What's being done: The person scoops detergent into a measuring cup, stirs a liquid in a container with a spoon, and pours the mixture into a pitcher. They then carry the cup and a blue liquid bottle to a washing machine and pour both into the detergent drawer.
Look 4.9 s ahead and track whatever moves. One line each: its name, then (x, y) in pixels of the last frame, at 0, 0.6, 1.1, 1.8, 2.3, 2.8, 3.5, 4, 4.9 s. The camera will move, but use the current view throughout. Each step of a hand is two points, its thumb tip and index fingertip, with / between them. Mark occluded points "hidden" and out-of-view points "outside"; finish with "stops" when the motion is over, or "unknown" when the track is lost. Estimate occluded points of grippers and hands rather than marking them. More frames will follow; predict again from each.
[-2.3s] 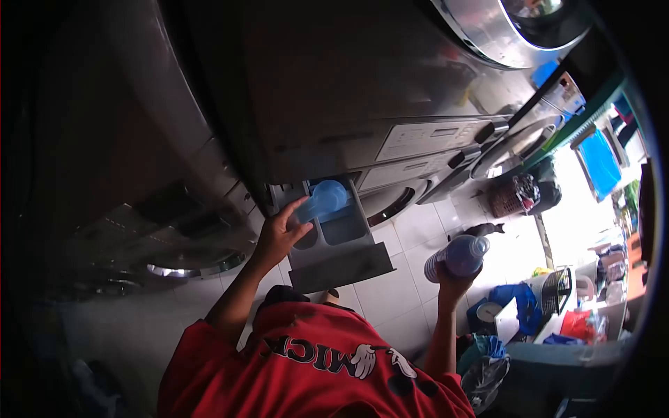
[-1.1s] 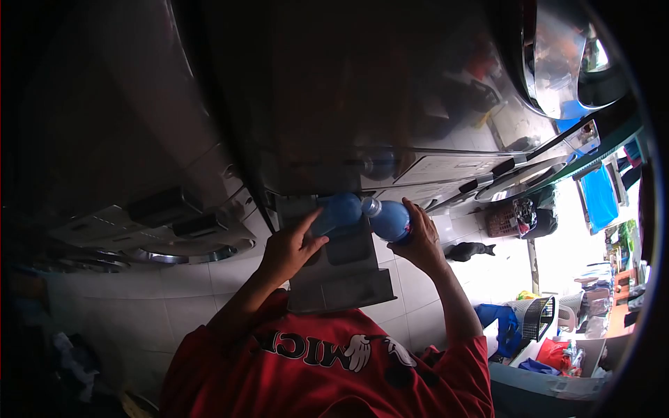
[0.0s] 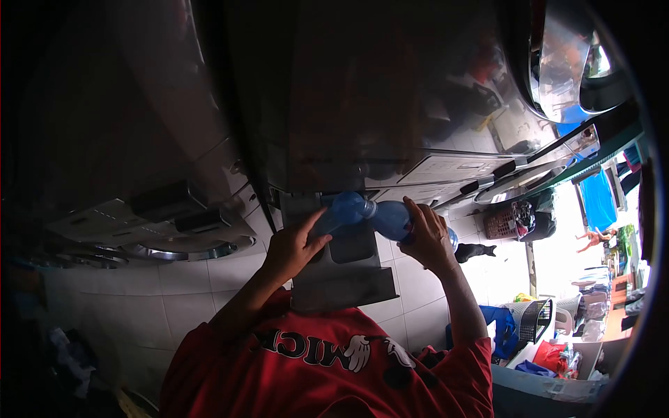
translucent blue measuring scoop: (343, 210) (344, 210) (343, 211) (343, 211) (344, 211) (347, 213) (348, 216) (351, 215) (368, 219)
plastic bottle of blue liquid: (408, 226) (411, 224) (411, 223) (410, 222) (402, 218) (399, 216) (445, 241) (442, 292) (424, 242)
left hand: (330, 240)/(322, 209) (330, 239)/(322, 208) (330, 239)/(322, 208) (331, 239)/(322, 208) (332, 238)/(323, 208) (335, 243)/(326, 212) (334, 243)/(325, 212) (333, 242)/(327, 213) (351, 246)/(349, 214)
right hand: (405, 242)/(408, 198) (408, 240)/(410, 197) (408, 240)/(410, 195) (408, 237)/(409, 194) (401, 237)/(406, 192) (396, 242)/(417, 195) (420, 268)/(462, 216) (434, 327)/(447, 257) (401, 243)/(445, 237)

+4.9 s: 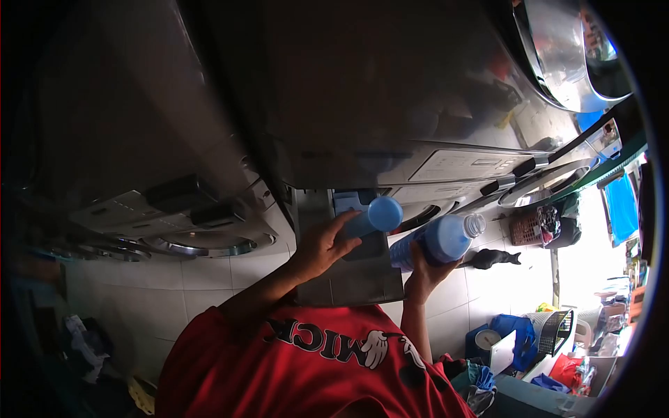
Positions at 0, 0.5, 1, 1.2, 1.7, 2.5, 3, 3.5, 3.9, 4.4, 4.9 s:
translucent blue measuring scoop: (377, 216) (379, 220) (375, 222) (371, 220) (364, 209) (365, 205) (365, 206) (360, 211) stops
plastic bottle of blue liquid: (437, 242) (433, 246) (434, 250) (433, 251) (433, 251) (432, 253) (432, 254) (421, 233) (420, 234) (429, 232) (430, 231)
left hand: (359, 243)/(358, 211) (361, 249)/(358, 216) (357, 252)/(354, 219) (355, 249)/(351, 217) (350, 231)/(341, 212) (339, 211)/(345, 214) (338, 209)/(347, 216) (345, 238)/(341, 212) stops
right hand: (412, 243)/(460, 238) (407, 252)/(459, 239) (407, 259)/(459, 244) (407, 259)/(458, 244) (405, 261)/(456, 245) (406, 264)/(455, 247) (405, 264)/(455, 247) (407, 253)/(446, 221) (415, 251)/(430, 212) (424, 244)/(429, 206) unknown

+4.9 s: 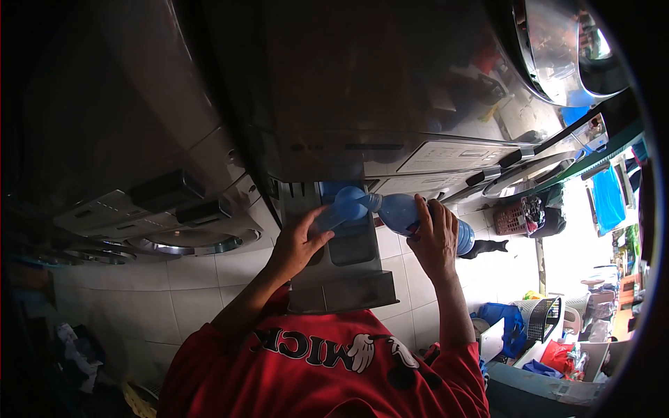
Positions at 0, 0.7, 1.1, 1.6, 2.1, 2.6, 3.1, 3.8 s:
translucent blue measuring scoop: (346, 207) (346, 206) (346, 205) (347, 205) (346, 206) (353, 203) (359, 202) (359, 200)
plastic bottle of blue liquid: (419, 222) (422, 221) (423, 220) (422, 220) (395, 218) (404, 223) (405, 229) (403, 231)
left hand: (332, 235)/(326, 208) (332, 234)/(326, 207) (333, 236)/(325, 208) (332, 235)/(326, 208) (334, 235)/(325, 209) (337, 220)/(335, 205) (333, 207)/(337, 210) (330, 202)/(341, 211)

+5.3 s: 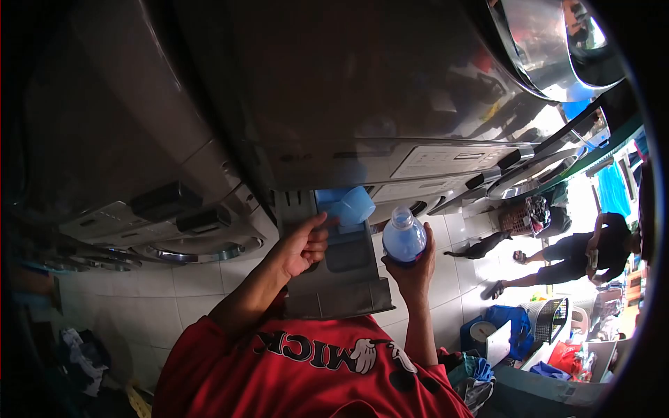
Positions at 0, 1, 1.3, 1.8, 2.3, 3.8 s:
translucent blue measuring scoop: (352, 207) (377, 269) (414, 323) (428, 333) (409, 279) (425, 231)
plastic bottle of blue liquid: (405, 237) (425, 245) (436, 249) (467, 254) (462, 256) (447, 280)
gray washing machine detergent drawer: (330, 254) (330, 254) (330, 254) (330, 254) (328, 212) (331, 205)
left hand: (323, 213)/(337, 222) (357, 311)/(352, 270) (386, 344)/(395, 309) (394, 348)/(415, 322) (377, 280)/(401, 259) (396, 233)/(409, 230)
right hand: (385, 260)/(426, 224) (399, 261)/(447, 233) (417, 258)/(459, 235) (452, 256)/(490, 244) (444, 259)/(482, 249) (417, 292)/(468, 275)

